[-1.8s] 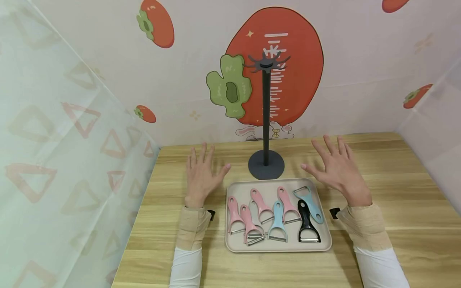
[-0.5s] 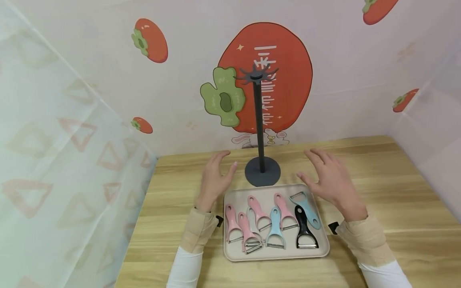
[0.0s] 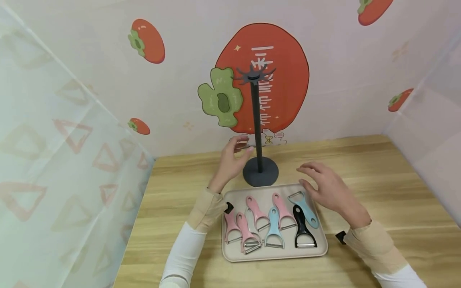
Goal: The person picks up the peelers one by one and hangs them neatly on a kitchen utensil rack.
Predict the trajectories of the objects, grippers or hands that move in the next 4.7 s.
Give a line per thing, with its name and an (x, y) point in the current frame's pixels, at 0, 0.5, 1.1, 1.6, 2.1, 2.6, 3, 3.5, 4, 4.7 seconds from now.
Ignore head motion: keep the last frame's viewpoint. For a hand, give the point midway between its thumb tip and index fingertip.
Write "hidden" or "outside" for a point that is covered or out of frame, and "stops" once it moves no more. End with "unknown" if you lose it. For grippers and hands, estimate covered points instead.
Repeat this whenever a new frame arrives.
light blue peeler: (305, 208) (305, 208) (307, 213) (306, 213) (304, 210) (299, 197) (296, 177) (302, 148) (294, 128) (286, 106)
left hand: (248, 142) (260, 131) (264, 136) (263, 140) stops
right hand: (297, 176) (298, 200) (300, 208) (300, 210) (299, 206) (299, 196) (295, 180) (300, 152) (292, 134) (284, 111)

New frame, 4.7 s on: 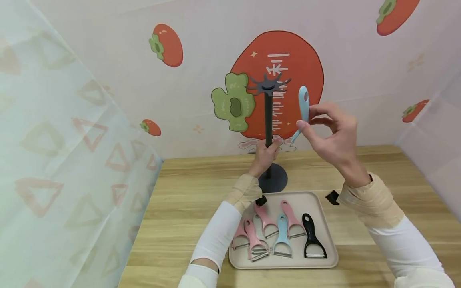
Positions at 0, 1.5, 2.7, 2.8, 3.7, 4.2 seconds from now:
light blue peeler: (303, 113) (289, 107) (285, 108) stops
right hand: (300, 117) (286, 112) (282, 114) (281, 113) (284, 120) (293, 152)

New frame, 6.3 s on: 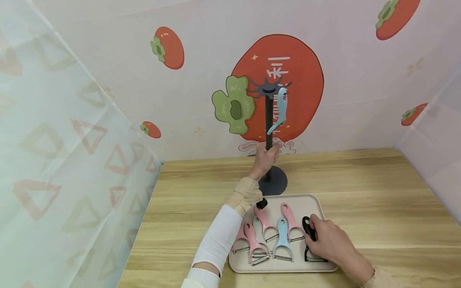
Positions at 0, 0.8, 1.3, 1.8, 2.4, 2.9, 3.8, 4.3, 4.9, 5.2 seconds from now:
black peeler: (311, 237) (312, 238) (318, 230) (318, 219) (323, 196) (325, 173) (323, 136) (313, 122) (306, 109) (300, 104)
right hand: (306, 236) (310, 238) (314, 230) (314, 219) (319, 194) (322, 173) (321, 136) (312, 119) (304, 107) (299, 100)

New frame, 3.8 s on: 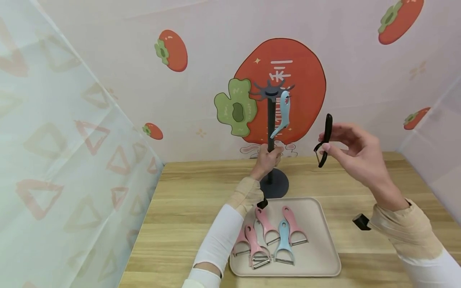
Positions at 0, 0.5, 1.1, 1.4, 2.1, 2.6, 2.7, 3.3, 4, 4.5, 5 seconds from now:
black peeler: (326, 139) (315, 125) (308, 113) (302, 107) (296, 106) (293, 106) (293, 106) (293, 108) (289, 115) stops
right hand: (324, 139) (314, 122) (306, 110) (301, 103) (293, 100) (290, 101) (290, 102) (290, 103) (296, 112) (302, 148) (294, 191)

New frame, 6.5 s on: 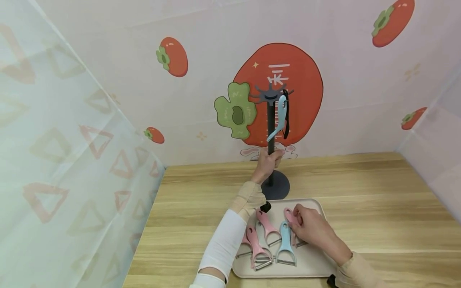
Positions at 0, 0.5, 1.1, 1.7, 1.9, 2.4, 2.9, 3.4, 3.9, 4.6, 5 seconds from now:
pink peeler: (293, 222) (297, 223) (301, 215) (310, 188) (312, 175) (312, 150) (306, 142) (307, 126) (307, 111) (299, 97) (292, 92)
right hand: (290, 222) (292, 224) (297, 214) (307, 188) (308, 176) (309, 151) (307, 140) (307, 125) (304, 111) (294, 100) (288, 96)

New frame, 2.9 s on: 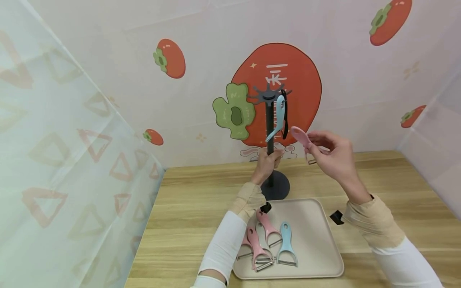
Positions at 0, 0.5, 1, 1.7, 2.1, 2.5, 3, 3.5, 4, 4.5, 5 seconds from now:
pink peeler: (305, 142) (306, 126) (305, 111) (297, 97) (290, 92) (287, 88) (284, 85) (280, 88) hidden hidden hidden
right hand: (306, 140) (305, 125) (303, 111) (293, 100) (286, 96) (283, 95) (280, 97) (278, 99) (278, 102) (281, 109) (288, 118)

